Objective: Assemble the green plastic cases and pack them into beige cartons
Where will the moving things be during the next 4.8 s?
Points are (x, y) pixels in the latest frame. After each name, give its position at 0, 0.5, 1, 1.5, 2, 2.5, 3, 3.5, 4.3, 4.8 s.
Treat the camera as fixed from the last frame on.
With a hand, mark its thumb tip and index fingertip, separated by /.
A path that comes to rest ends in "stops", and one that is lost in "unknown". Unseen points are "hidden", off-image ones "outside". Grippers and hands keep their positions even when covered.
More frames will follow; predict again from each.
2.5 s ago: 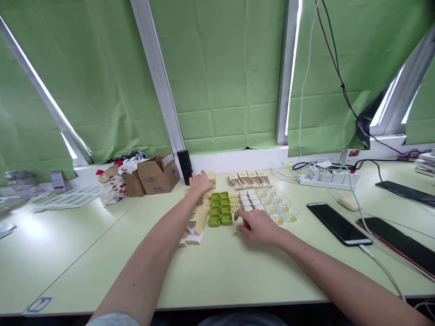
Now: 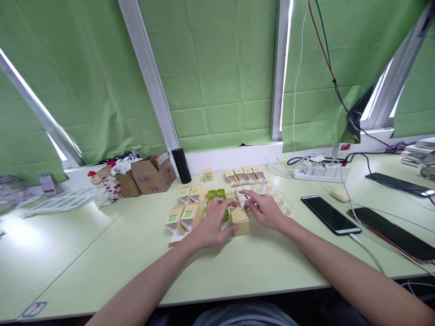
beige carton with green label: (240, 221) (239, 222) (240, 221) (240, 221) (240, 220) (225, 198) (228, 205) stops
left hand: (235, 229)/(238, 207) (231, 222)/(232, 204) (231, 226)/(234, 206) (238, 231)/(231, 215) (241, 227)/(232, 219) (224, 205)/(220, 193) (224, 211)/(226, 199) stops
right hand: (248, 202)/(238, 193) (245, 200)/(239, 196) (243, 205)/(238, 197) (247, 200)/(245, 196) (247, 195)/(245, 193) (237, 190)/(237, 182) (232, 207)/(231, 191) (234, 210)/(230, 195) (235, 212)/(232, 195) (238, 210)/(234, 194)

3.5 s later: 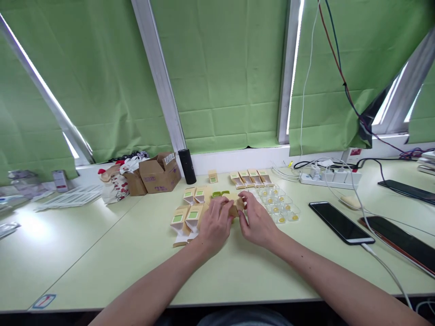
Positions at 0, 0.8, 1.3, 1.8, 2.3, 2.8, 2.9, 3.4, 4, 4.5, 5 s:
green plastic case with white insert: hidden hidden hidden hidden (232, 204) (233, 205) (233, 205) (234, 206) (236, 204) (238, 203) (247, 216)
left hand: (229, 213)/(235, 202) (229, 215)/(235, 204) (229, 215)/(234, 203) (229, 213)/(230, 202) (230, 213)/(231, 194) (229, 213)/(228, 195) (229, 213)/(227, 195) (228, 215)/(230, 196) (233, 218)/(236, 199) (229, 213)/(231, 195) (226, 210)/(232, 195)
right hand: (241, 212)/(237, 196) (242, 214)/(239, 197) (244, 213)/(241, 196) (250, 199)/(249, 187) (257, 201)/(242, 194) (247, 207)/(245, 210) (247, 210)/(246, 212) (241, 211)/(238, 210) (240, 207)/(238, 209) (242, 199)/(244, 203) (240, 206)/(247, 210)

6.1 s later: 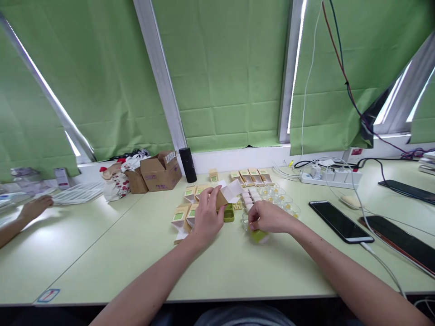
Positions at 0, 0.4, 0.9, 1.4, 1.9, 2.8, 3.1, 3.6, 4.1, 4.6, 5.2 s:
beige carton with green label: (223, 197) (220, 193) (221, 192) (225, 194) (228, 191) (234, 188) (233, 189) (233, 190) (233, 190) (235, 189) (236, 187)
green plastic case with white insert: (258, 235) (250, 212) (249, 216) stops
clear plastic case cover: (262, 238) (250, 223) stops
left hand: (222, 204)/(221, 187) (221, 199)/(215, 184) (219, 196)/(214, 185) (219, 195)/(216, 188) (223, 189)/(221, 182) (237, 201)/(230, 185) (236, 202)/(229, 185) (233, 205)/(229, 187) (234, 206)/(229, 187) (234, 212)/(230, 185) (235, 204)/(228, 187)
right hand: (255, 229)/(252, 229) (244, 204)/(249, 208) (248, 211)/(248, 213) (246, 202)/(243, 200) (230, 194)/(231, 193) (238, 190)/(239, 189) (235, 195)/(238, 189) (236, 195)/(237, 191) (236, 195)/(237, 192) (238, 192)/(238, 192) (240, 189)/(241, 191)

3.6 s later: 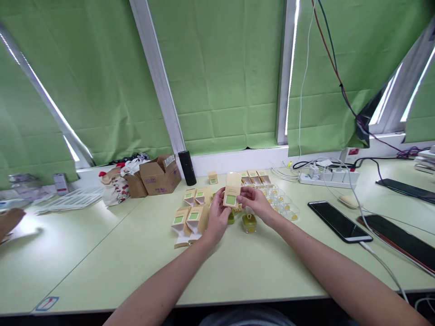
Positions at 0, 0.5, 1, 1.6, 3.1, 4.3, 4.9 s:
left hand: (233, 207)/(228, 189) (233, 208)/(228, 189) (233, 214)/(229, 187) (234, 206)/(228, 189) (232, 197)/(227, 192) stops

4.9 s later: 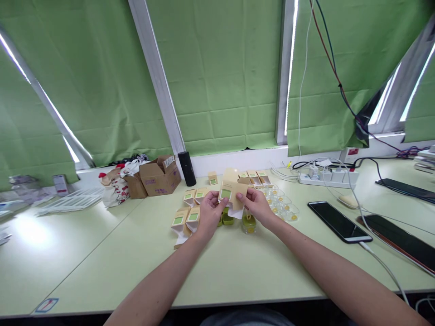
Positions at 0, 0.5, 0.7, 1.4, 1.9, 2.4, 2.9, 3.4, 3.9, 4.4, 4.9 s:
beige carton with green label: (232, 195) (230, 193) (231, 194) (213, 169) (223, 179) stops
green plastic case with white insert: (249, 221) (249, 221) (249, 221) (249, 221) (249, 221) (249, 221) (249, 221) (249, 221) (249, 220) (229, 208) (230, 204)
clear plastic case cover: (249, 229) (249, 229) (249, 229) (249, 229) (249, 229) (249, 229) (249, 229) (249, 229) (250, 227) (238, 208) (236, 201)
left hand: (232, 199)/(224, 196) (221, 200)/(220, 201) (221, 201)/(219, 203) (211, 175)/(208, 177) (221, 176)/(219, 180) (224, 179)/(219, 179) (227, 178)/(223, 177) (233, 194)/(235, 187) (250, 230)/(253, 219) (236, 206)/(234, 200) (227, 199)/(230, 197)
right hand: (235, 194)/(234, 193) (236, 201)/(237, 191) (236, 205)/(237, 194) (244, 201)/(241, 199) (246, 201)/(241, 199) (245, 202)/(241, 200) (247, 200)/(242, 199) (254, 191)/(250, 189) (249, 198)/(246, 192) (242, 199)/(242, 193) (241, 203)/(241, 197)

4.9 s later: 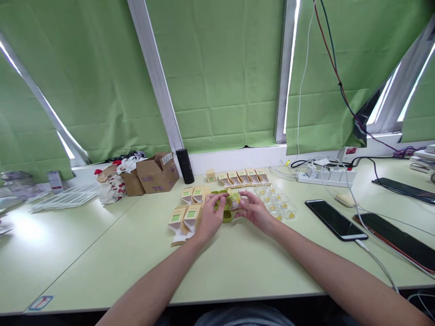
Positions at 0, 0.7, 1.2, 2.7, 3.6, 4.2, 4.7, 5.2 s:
green plastic case with white insert: (228, 202) (234, 198) (234, 198) (232, 204) (222, 195) stops
clear plastic case cover: (235, 199) (238, 198) (237, 199) (237, 207) (234, 204) (271, 213) (296, 224) (298, 223)
left hand: (225, 197)/(228, 195) (227, 201)/(230, 195) (227, 199)/(229, 195) (229, 201)/(230, 204) (219, 192)/(217, 195) (216, 191)/(214, 195) (218, 191)/(215, 196) (219, 193)/(216, 196)
right hand: (239, 201)/(239, 195) (243, 200)/(241, 194) (241, 200)/(242, 192) (235, 213)/(236, 194) (237, 209)/(236, 193) (263, 204)/(261, 207) (305, 224)/(304, 232) (304, 216)/(298, 214)

